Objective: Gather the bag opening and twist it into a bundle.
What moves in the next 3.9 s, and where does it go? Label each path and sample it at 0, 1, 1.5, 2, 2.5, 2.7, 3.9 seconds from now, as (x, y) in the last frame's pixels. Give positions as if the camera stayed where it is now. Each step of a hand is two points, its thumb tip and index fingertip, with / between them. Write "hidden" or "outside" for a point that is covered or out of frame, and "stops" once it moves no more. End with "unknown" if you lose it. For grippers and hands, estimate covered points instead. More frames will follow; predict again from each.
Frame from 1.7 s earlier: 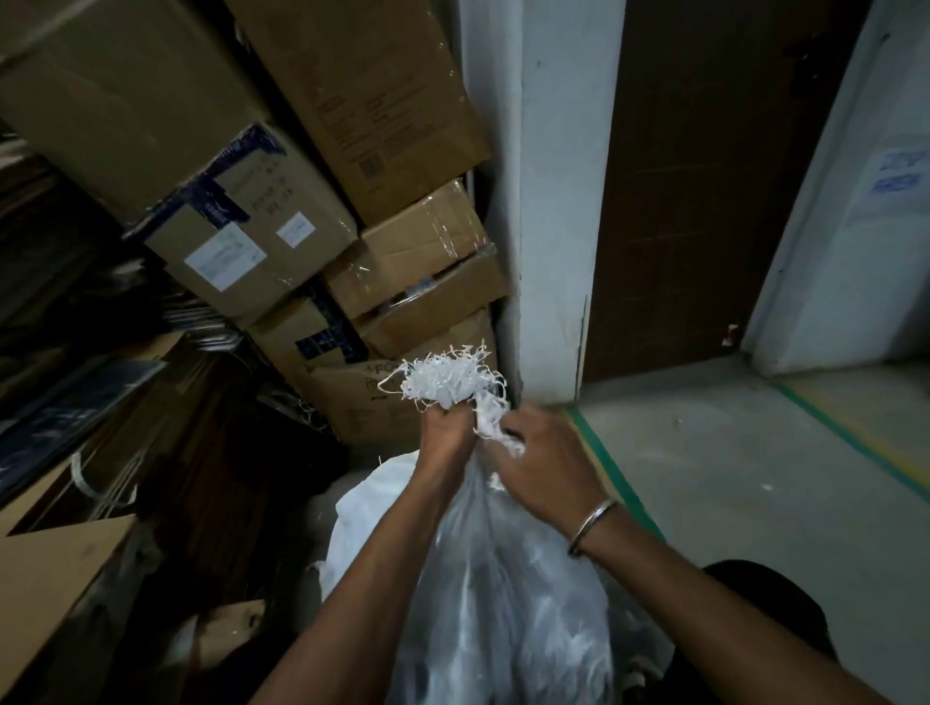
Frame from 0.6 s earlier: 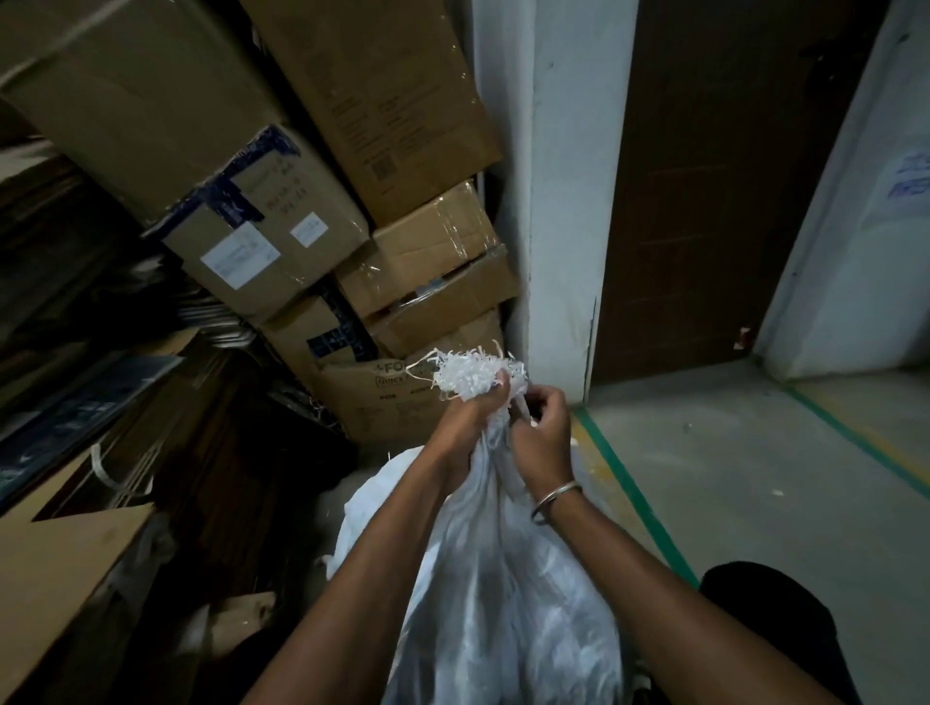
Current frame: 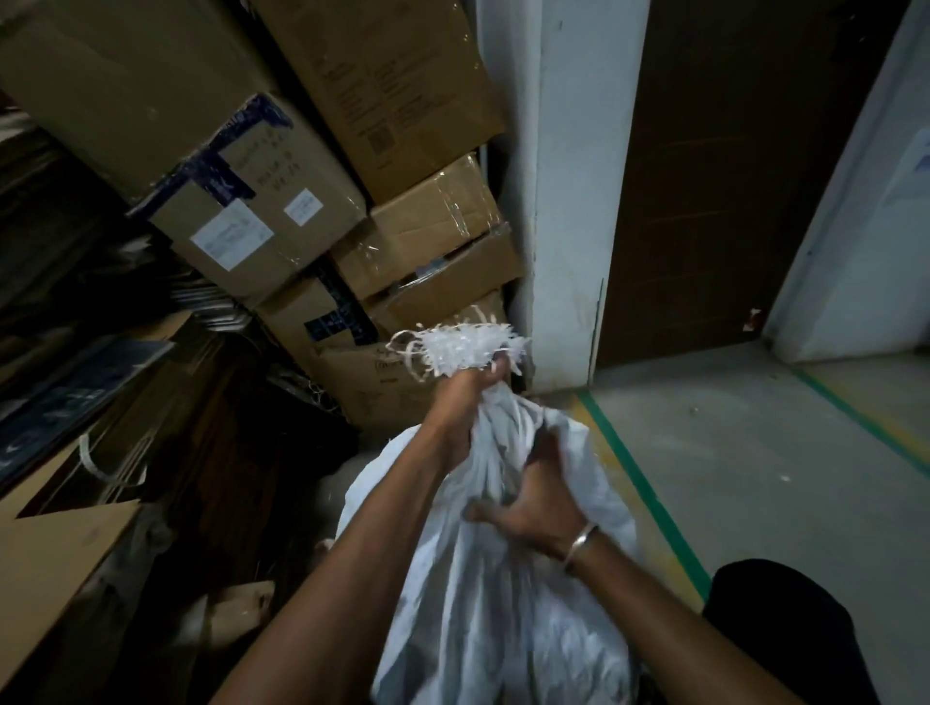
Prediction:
white woven sack: (480, 552) (474, 538) (479, 535) (471, 526) (465, 528) (467, 538) (468, 550)
left hand: (513, 361)/(512, 368) (512, 480)/(495, 439) (515, 479)/(509, 466) (499, 476)/(496, 454) (484, 499)/(475, 428) (520, 510)/(480, 424) (502, 498)/(461, 439)
right hand: (456, 498)/(505, 409) (439, 440)/(453, 408) (470, 414)/(477, 399) (657, 329)/(664, 334) (452, 427)/(451, 399) (470, 418)/(475, 410) (467, 479)/(482, 463)

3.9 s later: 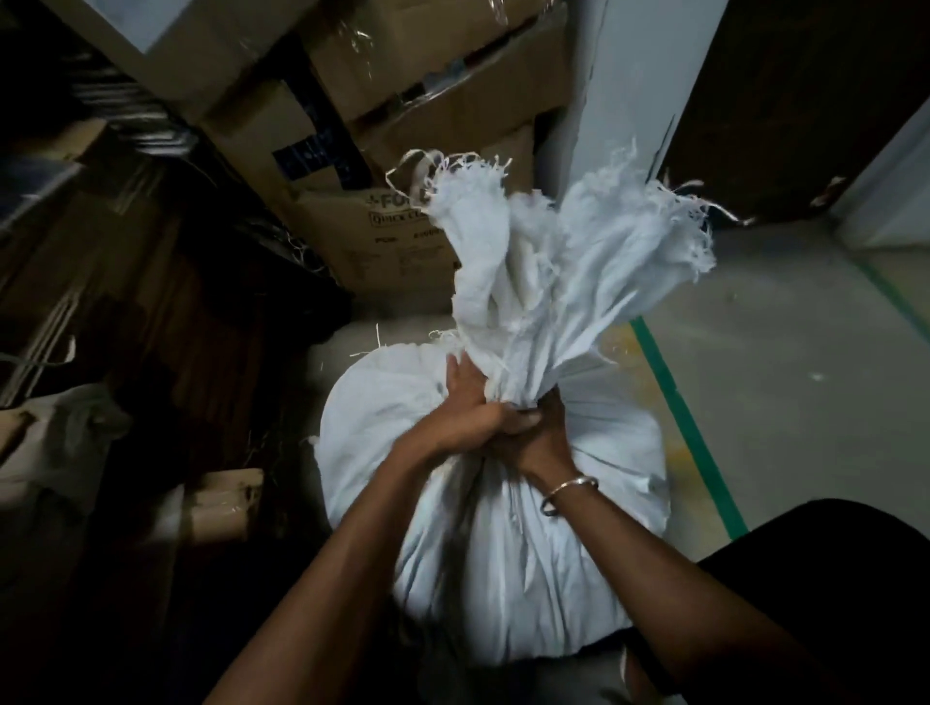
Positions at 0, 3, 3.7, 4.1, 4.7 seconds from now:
white woven sack: (494, 472) hidden (486, 484) (495, 484) (493, 507)

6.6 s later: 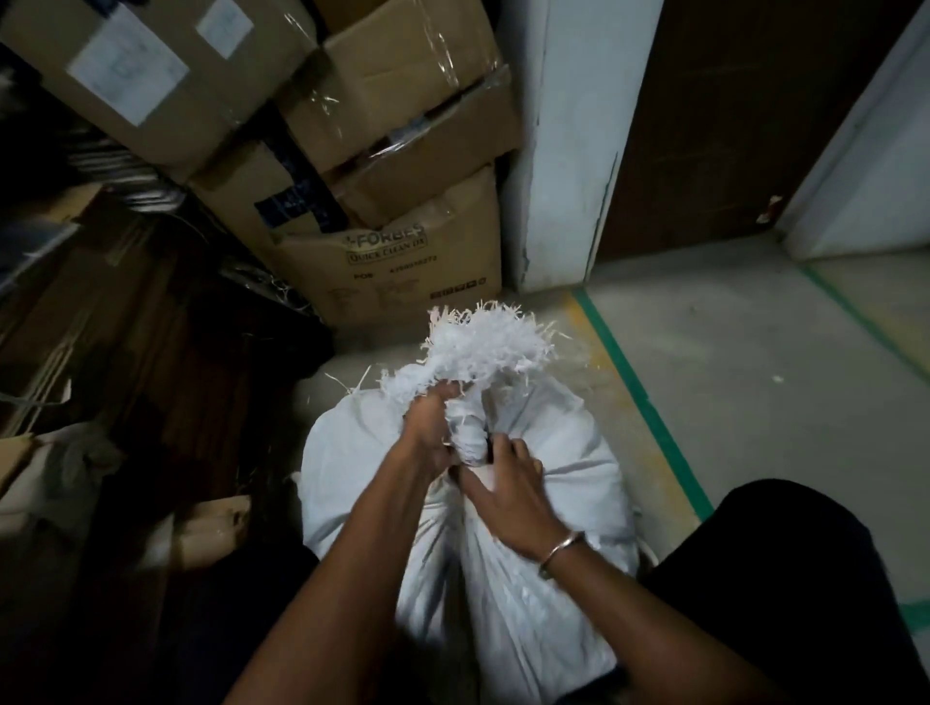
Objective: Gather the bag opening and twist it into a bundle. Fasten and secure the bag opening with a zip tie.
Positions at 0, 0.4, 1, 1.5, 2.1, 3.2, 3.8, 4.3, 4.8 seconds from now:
white woven sack: (465, 501) (453, 490) (461, 514) (464, 505) (465, 495) (444, 516) (454, 528) (457, 537) (472, 517)
left hand: (455, 387)/(471, 402) (449, 374)/(473, 371) (480, 423)/(494, 409) (473, 436)/(472, 448) (473, 404)/(496, 408) (443, 439)/(444, 457) (458, 460)/(459, 445) (462, 460)/(459, 451) (199, 444)/(204, 430)
right hand: (460, 467)/(481, 459) (466, 436)/(462, 416) (478, 457)/(485, 465) (476, 444)/(471, 435) (480, 480)/(507, 412) (446, 493)/(449, 422) (473, 459)/(472, 409) (486, 457)/(488, 439) (212, 418)/(207, 404)

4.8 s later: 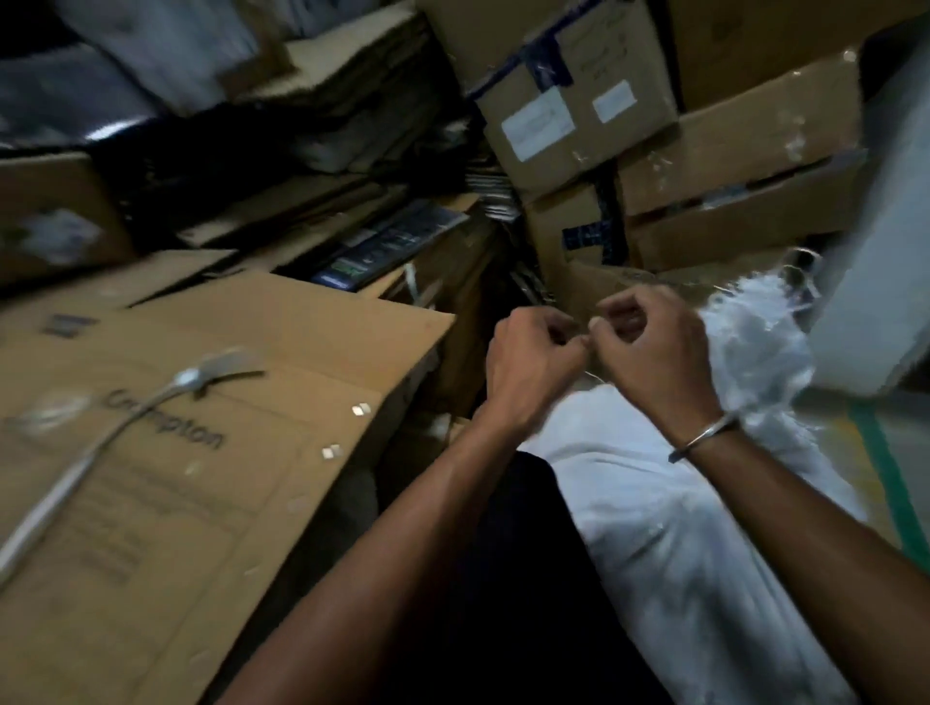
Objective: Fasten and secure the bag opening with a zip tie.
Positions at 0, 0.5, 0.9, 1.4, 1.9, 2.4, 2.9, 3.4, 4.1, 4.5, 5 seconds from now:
white woven sack: (697, 501) (697, 501) (697, 501) (697, 501) (742, 486) (741, 492) (753, 503) (730, 505) (730, 513) (723, 531) (693, 532)
white zip tie: (94, 451) (94, 451) (146, 406) (761, 118) (851, 281) (749, 257) (733, 388) (715, 546) (758, 548) (755, 531) (731, 512)
left hand: (590, 335)/(582, 332) (132, 372)/(107, 369) (147, 444)/(135, 459) (698, 381)/(640, 348) (756, 436)/(750, 435) (749, 455)/(754, 450) (758, 460)/(729, 456) (766, 488)/(713, 472) (749, 472)/(782, 476) (702, 516)/(713, 507) (694, 502)/(707, 505)
right hand: (597, 325)/(598, 316) (185, 366)/(166, 327) (261, 365)/(242, 326) (852, 179)/(847, 164) (901, 375)/(896, 374) (778, 454)/(774, 457) (804, 488)/(781, 457) (734, 552)/(724, 486) (747, 513)/(733, 512) (711, 502)/(744, 489) (732, 516)/(739, 516)

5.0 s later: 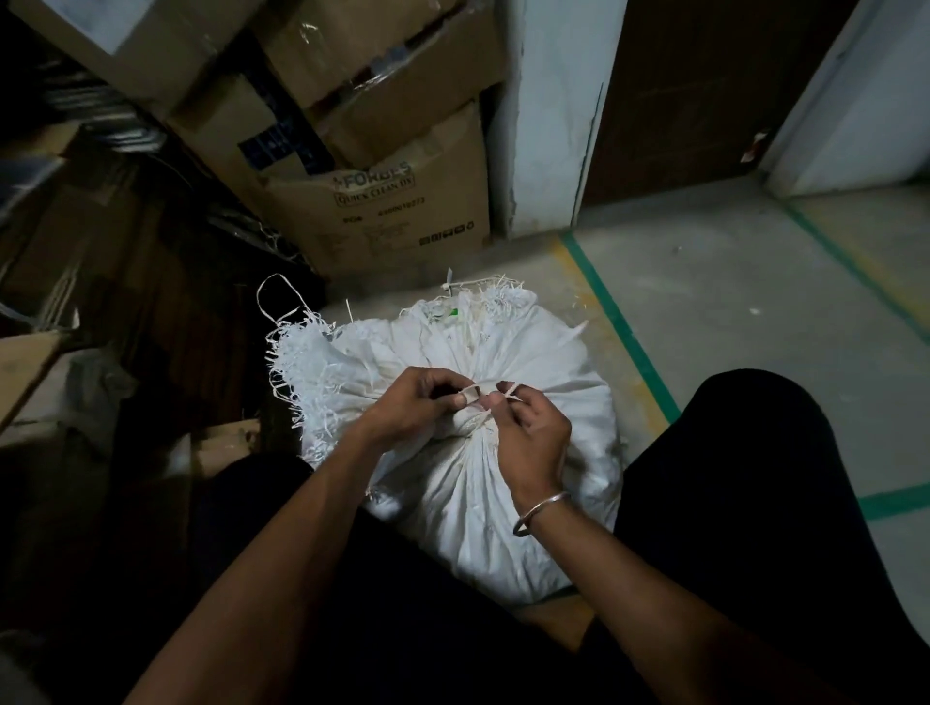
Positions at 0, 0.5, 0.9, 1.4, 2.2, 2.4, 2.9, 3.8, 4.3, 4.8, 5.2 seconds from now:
white zip tie: (491, 394) (475, 397) (476, 405) (480, 410) (480, 415) (480, 415) (477, 416) (476, 414) (477, 414) (484, 417) (475, 382)
left hand: (464, 400)/(474, 396) (462, 401)/(472, 399) (464, 404)/(473, 402) (464, 403)/(475, 400) (460, 405)/(472, 401) (462, 406)/(472, 402) (462, 405)/(471, 401) (460, 405)/(472, 402) (466, 409)/(477, 409) (478, 404)/(477, 419) (475, 391)/(475, 409)
right hand: (492, 398)/(497, 395) (490, 411)/(478, 422) (495, 432)/(481, 448) (501, 425)/(502, 464) (499, 443)/(474, 464) (499, 443)/(476, 463) (499, 442)/(475, 463) (499, 444)/(475, 462) (492, 425)/(470, 442) (486, 410)/(478, 420) (460, 367)/(466, 368)

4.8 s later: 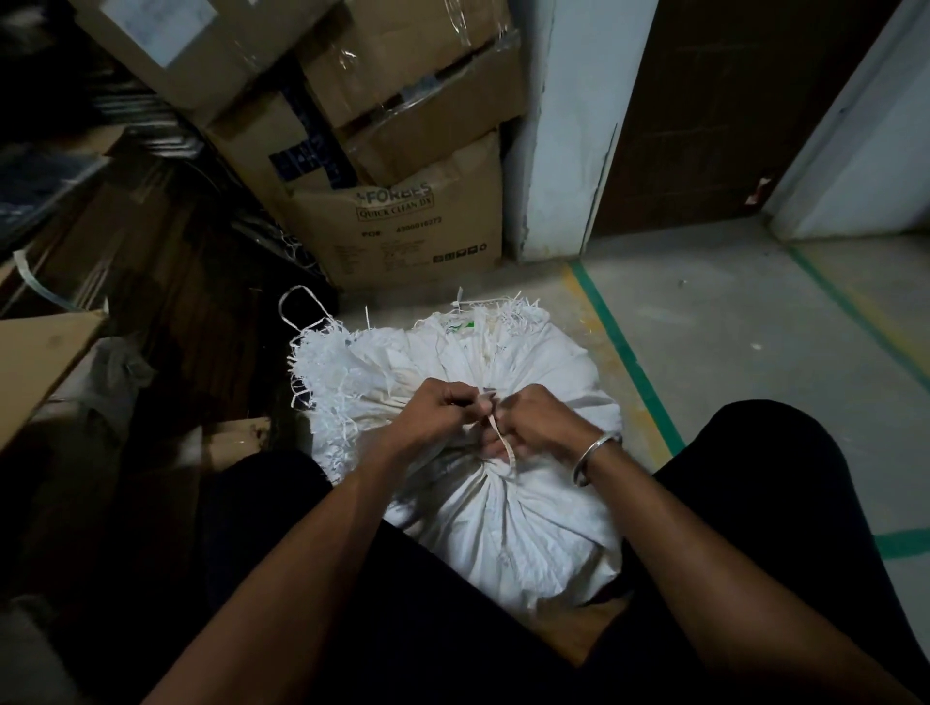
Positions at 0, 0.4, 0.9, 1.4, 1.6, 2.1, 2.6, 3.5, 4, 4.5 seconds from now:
white zip tie: (496, 424) (488, 390) (480, 370) (492, 353) (491, 353) (493, 374) (492, 374) (508, 399) (512, 410) (511, 410)
left hand: (490, 411)/(489, 425) (488, 399)/(487, 416) (488, 393)/(491, 400) (484, 398)/(479, 409) (492, 397)/(493, 382) (489, 406)/(508, 381) (483, 417)/(497, 393) (503, 417)/(483, 415) (514, 424)/(492, 420) (514, 423)/(476, 409)
right hand: (497, 418)/(489, 426) (474, 375)/(479, 377) (480, 331)/(477, 340) (504, 290)/(496, 301) (487, 307)/(487, 312) (494, 346)/(485, 364) (491, 344)/(482, 361) (525, 383)/(516, 374) (540, 395)/(536, 402) (533, 397)/(531, 403)

